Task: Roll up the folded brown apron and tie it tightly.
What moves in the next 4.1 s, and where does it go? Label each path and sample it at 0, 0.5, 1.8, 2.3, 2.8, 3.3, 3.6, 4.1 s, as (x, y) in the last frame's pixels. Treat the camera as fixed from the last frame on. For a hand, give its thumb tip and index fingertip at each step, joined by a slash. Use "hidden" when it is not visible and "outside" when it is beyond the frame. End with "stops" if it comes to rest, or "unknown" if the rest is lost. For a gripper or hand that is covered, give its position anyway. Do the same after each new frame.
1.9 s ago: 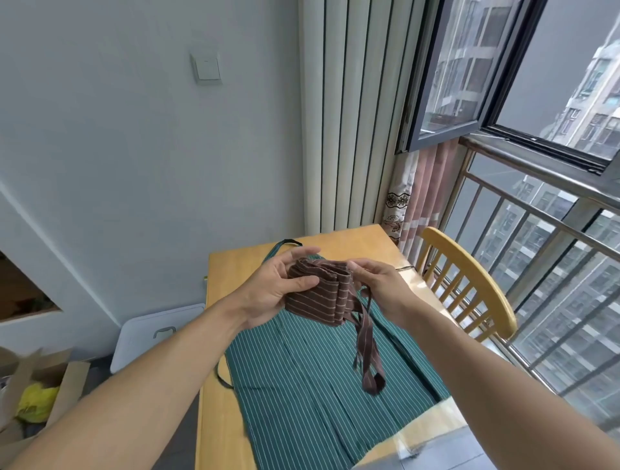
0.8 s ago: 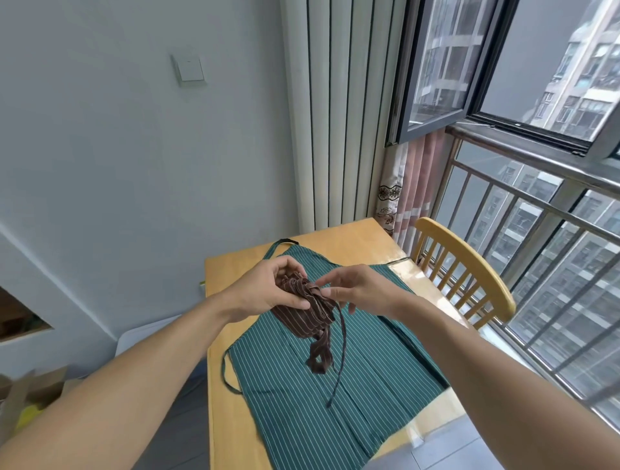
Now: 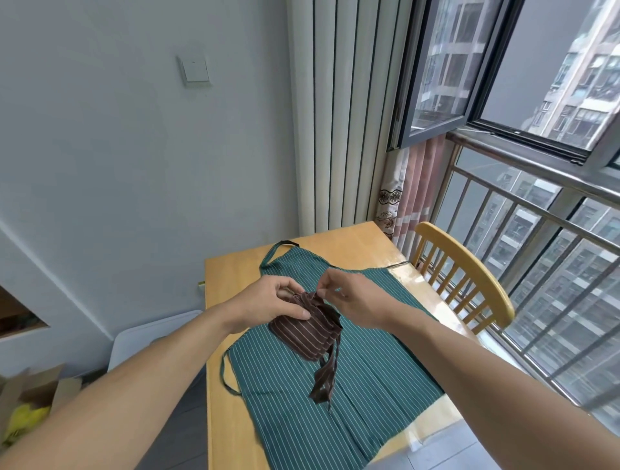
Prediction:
brown striped apron: (306, 329) (301, 349) (309, 315) (299, 269) (298, 258) (288, 273) (311, 297) (313, 298)
left hand: (310, 315)/(306, 297) (307, 332)/(306, 316) (303, 303)/(307, 285) (295, 258)/(312, 246) (283, 252)/(293, 247) (276, 262)/(283, 249) (306, 282)/(311, 265) (306, 283)/(323, 263)
right hand: (320, 289)/(321, 292) (352, 277)/(342, 279) (338, 303)/(319, 286) (322, 289)/(319, 296) (299, 304)/(290, 319) (307, 286)/(304, 306) (305, 263)/(319, 261) (314, 266)/(308, 267)

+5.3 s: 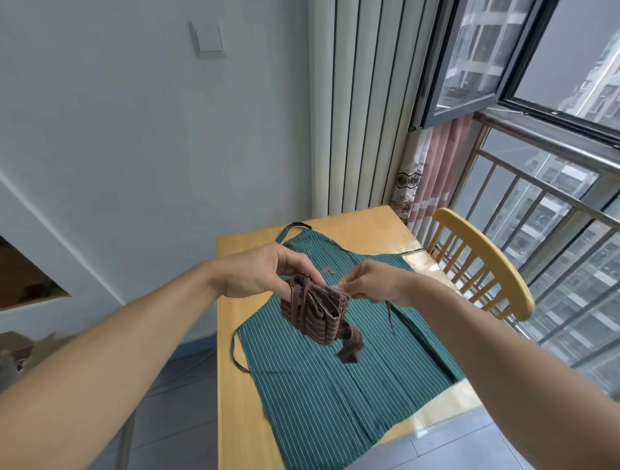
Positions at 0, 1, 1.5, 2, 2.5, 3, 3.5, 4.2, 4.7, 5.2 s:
brown striped apron: (316, 311) (285, 374) (309, 344) (315, 336) (314, 333) (309, 336) stops
left hand: (304, 300)/(322, 285) (279, 360)/(296, 354) (301, 330)/(318, 324) (320, 337)/(319, 325) (319, 316)/(318, 330) (303, 313)/(310, 316) (303, 321)/(308, 327) (304, 320)/(310, 323) (304, 321)/(309, 322) (302, 323)/(307, 329)
right hand: (338, 291)/(342, 303) (304, 339)/(300, 352) (331, 326)/(334, 334) (325, 321)/(330, 326) (315, 308)/(314, 310) (313, 326)/(312, 326) (314, 321)/(311, 323) (314, 326)/(311, 326) (314, 327)/(303, 332) (318, 326)/(324, 322)

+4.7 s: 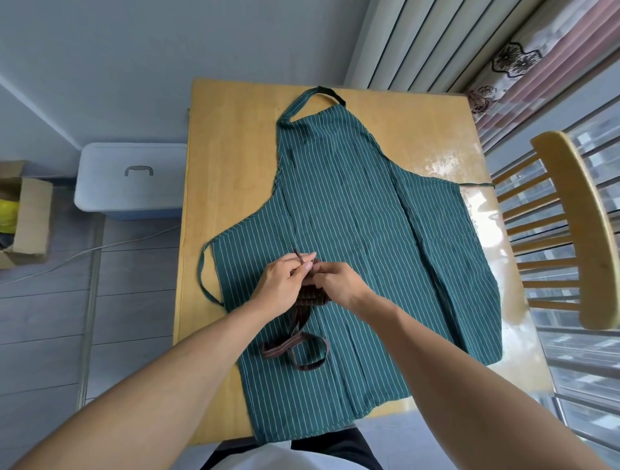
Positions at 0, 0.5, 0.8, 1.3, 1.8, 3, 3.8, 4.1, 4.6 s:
brown striped apron: (310, 294) (314, 287) (316, 294) (319, 297) (321, 294) (317, 292) (332, 314) (336, 322) (336, 326)
left hand: (307, 264)/(313, 261) (304, 264)/(308, 270) (303, 268)/(306, 270) (310, 287)/(312, 285) (319, 290)/(316, 290) (294, 283)/(292, 296) (329, 286)/(324, 301) (333, 302)/(331, 308) (334, 303)/(333, 318)
right hand: (319, 278)/(302, 279) (325, 275)/(334, 268) (328, 264)/(337, 270) (315, 326)/(335, 285) (328, 318)/(334, 274) (351, 281)/(357, 286) (353, 291)/(358, 296) (348, 302)/(352, 303) (336, 293)/(328, 283)

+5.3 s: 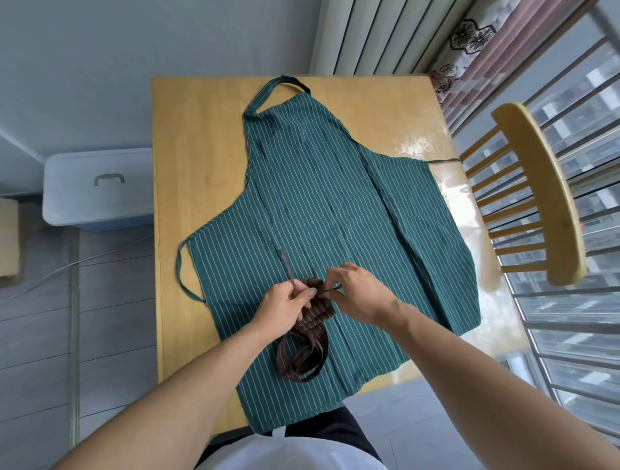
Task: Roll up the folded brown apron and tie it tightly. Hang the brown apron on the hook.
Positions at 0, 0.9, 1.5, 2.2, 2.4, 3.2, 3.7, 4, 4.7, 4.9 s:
brown striped apron: (316, 308) (311, 310) (308, 302) (311, 307) (314, 307) (316, 308) (310, 306) (328, 322) outside outside
left hand: (312, 287)/(309, 303) (307, 287)/(298, 284) (310, 306)/(311, 312) (306, 302)/(304, 309) (324, 308)/(299, 308) (307, 307)/(293, 319) (280, 287)/(271, 291) (347, 302)/(330, 292) outside outside
right hand: (329, 289)/(329, 288) (327, 302)/(318, 300) (320, 304)/(317, 306) (330, 295)/(328, 296) (331, 298)/(329, 299) (340, 293)/(339, 304) (303, 318)/(332, 295) (329, 333)/(343, 302) outside outside

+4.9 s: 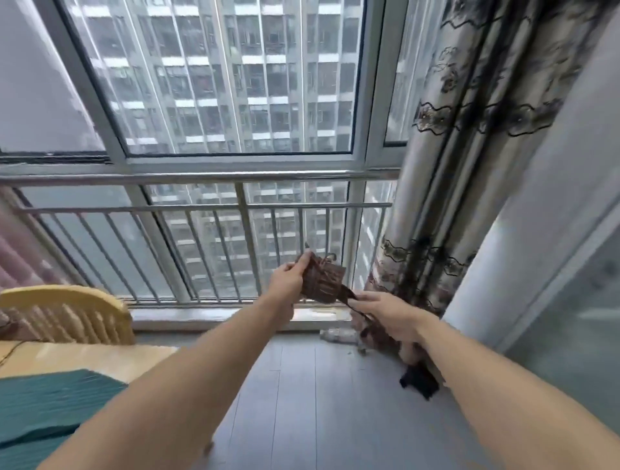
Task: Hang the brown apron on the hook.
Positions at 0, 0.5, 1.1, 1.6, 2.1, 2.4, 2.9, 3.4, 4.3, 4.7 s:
brown striped apron: (323, 279) (451, 226) (609, 205) outside outside outside outside outside outside outside
left hand: (314, 254)/(314, 270) (449, 198)/(449, 215) (595, 182)/(607, 196) outside outside outside outside outside outside outside
right hand: (345, 302)/(345, 307) outside outside outside outside outside outside outside outside outside

